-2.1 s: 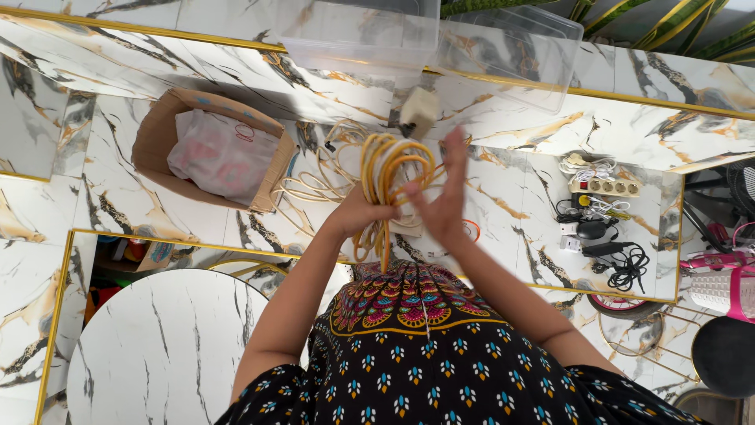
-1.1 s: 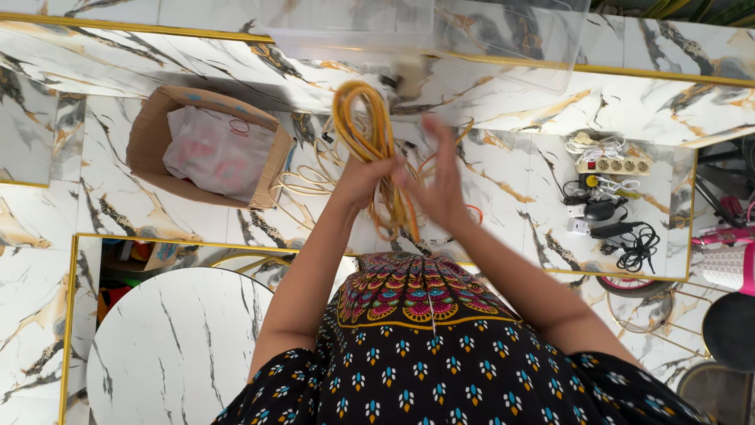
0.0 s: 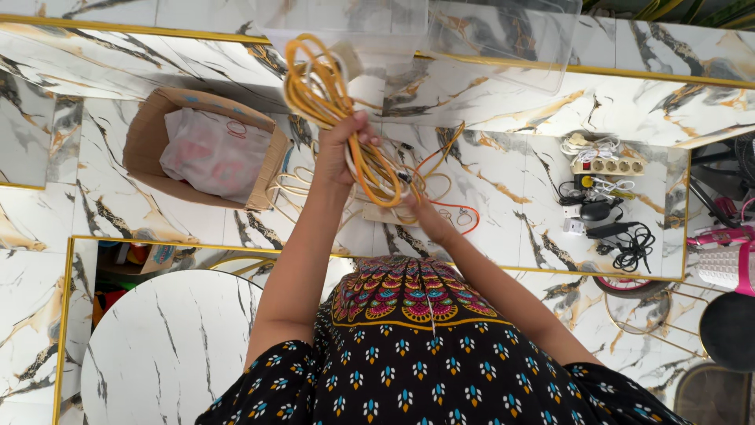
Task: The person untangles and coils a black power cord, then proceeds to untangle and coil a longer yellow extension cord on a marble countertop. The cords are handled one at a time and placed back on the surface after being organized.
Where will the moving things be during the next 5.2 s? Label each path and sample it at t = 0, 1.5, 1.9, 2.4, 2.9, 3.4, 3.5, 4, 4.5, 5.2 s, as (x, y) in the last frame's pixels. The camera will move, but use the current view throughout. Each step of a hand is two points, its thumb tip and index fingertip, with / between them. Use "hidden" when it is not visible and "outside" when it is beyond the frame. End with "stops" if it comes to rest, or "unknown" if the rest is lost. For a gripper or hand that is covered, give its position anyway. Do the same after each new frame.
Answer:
yellow extension cord: (342, 128) (397, 229) (389, 218) (383, 188) (386, 188) (401, 200) (400, 196) (362, 148) (251, 107) (394, 222)
left hand: (361, 116)/(354, 114) (411, 245)/(408, 214) (401, 232)/(397, 228) (402, 202)/(397, 185) (406, 204)/(402, 180) (415, 225)/(417, 214) (416, 223)/(414, 220) (387, 155)/(386, 150) (278, 94)/(278, 93) (413, 242)/(418, 213)
right hand: (407, 198)/(393, 202) (443, 210)/(455, 198) (469, 167)/(458, 176) (429, 170)/(409, 172) (426, 163)/(411, 171) (427, 181)/(396, 149) (424, 180)/(390, 145) (435, 135)/(394, 123) (425, 234)/(426, 225) (434, 225)/(448, 193)

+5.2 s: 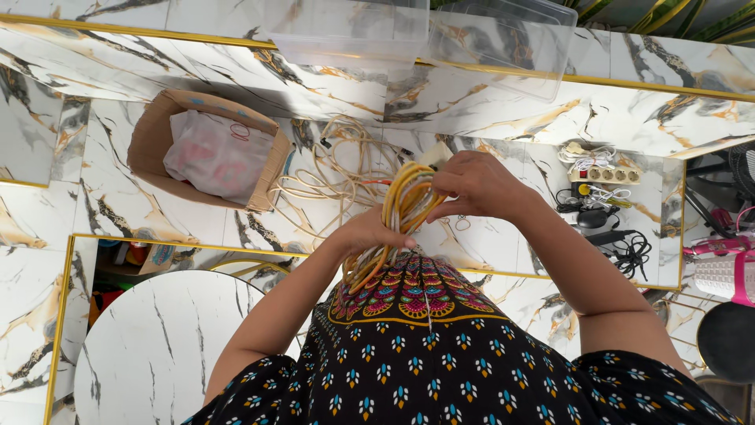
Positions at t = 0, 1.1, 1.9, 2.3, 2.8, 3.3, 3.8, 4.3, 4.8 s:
yellow extension cord: (394, 222) (382, 214) (303, 145) (347, 178) (403, 211) (411, 216) (411, 205) (409, 182) (399, 180)
left hand: (412, 242)/(417, 214) (396, 233)/(400, 223) (284, 122)/(297, 126) (345, 162)/(374, 151) (418, 223)/(426, 199) (421, 238)/(426, 227) (426, 221)/(436, 196) (428, 194)/(431, 179) (418, 193)/(421, 168)
right hand: (433, 224)/(447, 192) (409, 170)/(407, 165) (408, 232)/(410, 255) (415, 223)/(434, 216) (422, 225)/(433, 212) (490, 190)/(498, 175) (462, 153)/(467, 154) (434, 179)/(446, 145) (395, 247)/(412, 193)

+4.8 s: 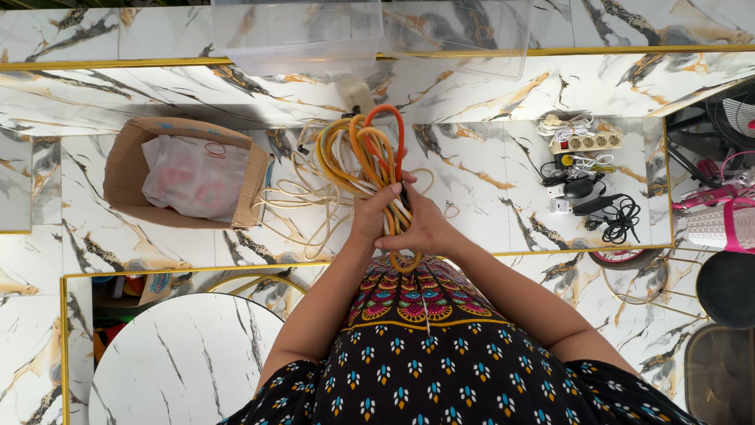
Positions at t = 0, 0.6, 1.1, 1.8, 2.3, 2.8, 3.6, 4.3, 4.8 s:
yellow extension cord: (377, 177) (380, 189) (374, 183) (390, 195) (413, 243) (375, 228) (372, 247) (397, 246) (420, 222)
thin rubber band: (452, 210) (452, 210) (452, 210) (452, 210) (452, 210) (452, 210) (446, 219) (454, 203) (462, 185)
left hand: (397, 189)/(397, 162) (397, 198)/(400, 175) (395, 185)/(397, 179) (397, 237)/(381, 211) (421, 240)/(440, 215) (382, 241)/(372, 231) (384, 256)/(376, 245) (413, 256)/(403, 237) (426, 240)/(418, 221)
right hand: (382, 245)/(394, 187) (409, 204)/(408, 182) (397, 245)/(416, 170) (409, 241)/(409, 215) (432, 272)/(429, 261) (469, 218)/(469, 218) (445, 221)/(446, 218) (418, 222)/(413, 221) (443, 208)/(450, 170)

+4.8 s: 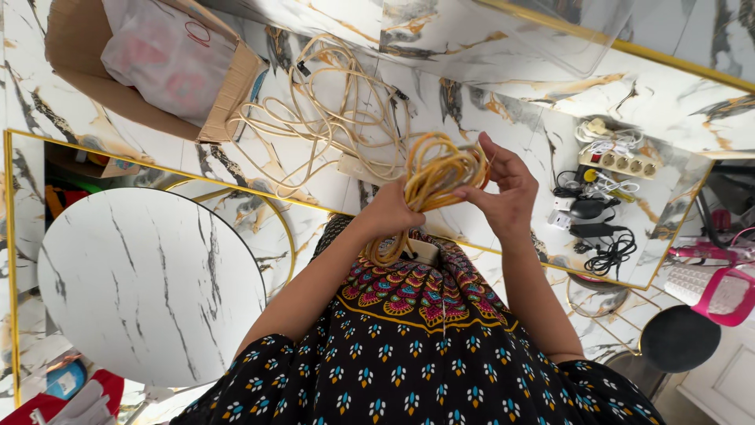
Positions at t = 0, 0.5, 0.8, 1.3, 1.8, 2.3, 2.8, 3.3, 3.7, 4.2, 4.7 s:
yellow extension cord: (425, 195) (431, 225) (454, 225) (388, 197) (405, 205) (411, 207) (427, 232) (442, 213) (422, 265) (375, 216) (384, 197)
thin rubber band: (493, 171) (457, 175) (436, 191) (432, 232) (432, 223) (433, 228) (487, 224) (487, 198) hidden hidden hidden
thin rubber band: (439, 183) (439, 183) (439, 183) (439, 183) (439, 183) (439, 183) (439, 183) (439, 183) (439, 183) (429, 195) (445, 183)
left hand: (424, 217)/(421, 190) (425, 228)/(433, 210) (427, 240)/(439, 215) (404, 212)/(401, 196) (420, 220)/(418, 199) (423, 231)/(421, 199) (425, 252)/(437, 214) (430, 238)/(422, 178) (398, 277)/(425, 223) (383, 231)/(372, 195) (395, 215)/(390, 185)
right hand: (458, 190)/(485, 145) (450, 220)/(451, 143) (446, 191)/(432, 182) (450, 246)/(463, 249) (455, 209)/(450, 223) (440, 224)/(452, 235) (475, 223)/(502, 222) (489, 203)/(502, 212) (512, 135)/(519, 149) (426, 197)/(438, 202) (451, 186)/(449, 183)

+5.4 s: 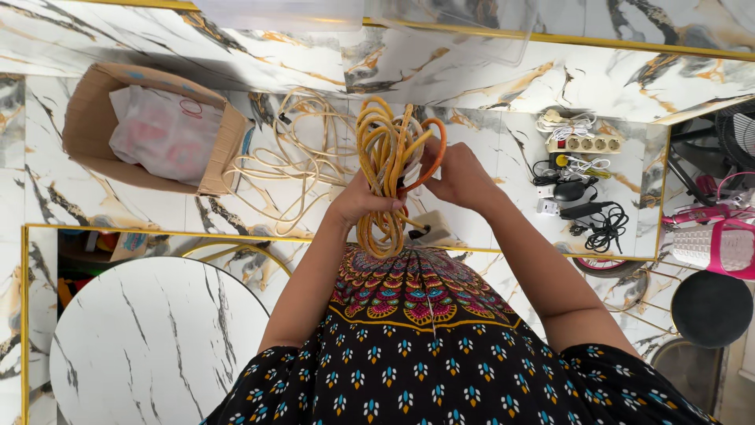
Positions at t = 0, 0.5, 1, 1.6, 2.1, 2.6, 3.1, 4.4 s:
yellow extension cord: (387, 177) (393, 162) (391, 166) (384, 165) (365, 157) (381, 163) (426, 182) (411, 178)
thin rubber band: (425, 171) (427, 144) (430, 140) (422, 203) (461, 157) (453, 157) (506, 148) hidden
left hand: (398, 206)/(402, 173) (403, 193)/(414, 150) (400, 196)/(410, 161) (389, 202)/(398, 169) (382, 183)/(373, 144) (402, 188)/(401, 164) (419, 219)/(425, 170) (414, 214)/(428, 193)
right hand: (422, 177)/(427, 159) (424, 151)/(431, 129) (422, 145)/(427, 129) (437, 216)/(415, 210) (461, 162)/(457, 118) (447, 167)/(446, 120) (461, 214)/(498, 101) (417, 189)/(408, 128)

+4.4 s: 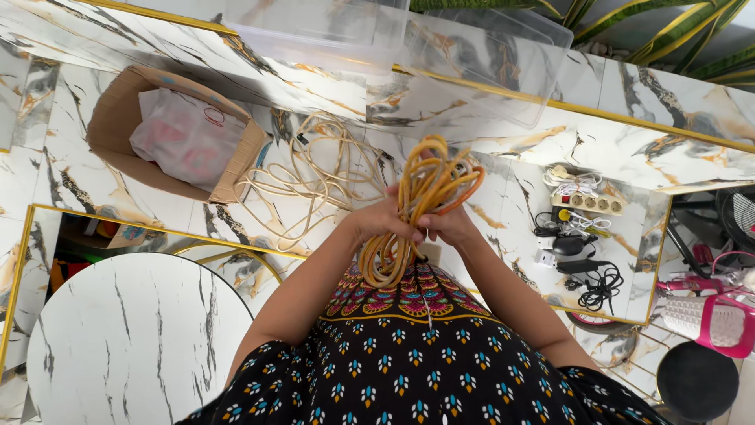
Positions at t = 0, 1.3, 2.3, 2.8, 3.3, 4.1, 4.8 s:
yellow extension cord: (419, 207) (441, 175) (470, 191) (471, 177) (485, 188) (491, 190) (491, 178)
left hand: (417, 241)/(434, 223) (438, 230)/(436, 211) (455, 236)/(445, 223) (458, 220)/(444, 215) (444, 238)/(439, 221) (406, 235)/(407, 210) (375, 273)/(368, 257)
right hand: (423, 218)/(423, 159) (448, 161)/(446, 146) (467, 225)/(469, 224) (447, 250)/(453, 235) (472, 198)/(481, 198) (496, 189)/(483, 183) (386, 184)/(385, 165)

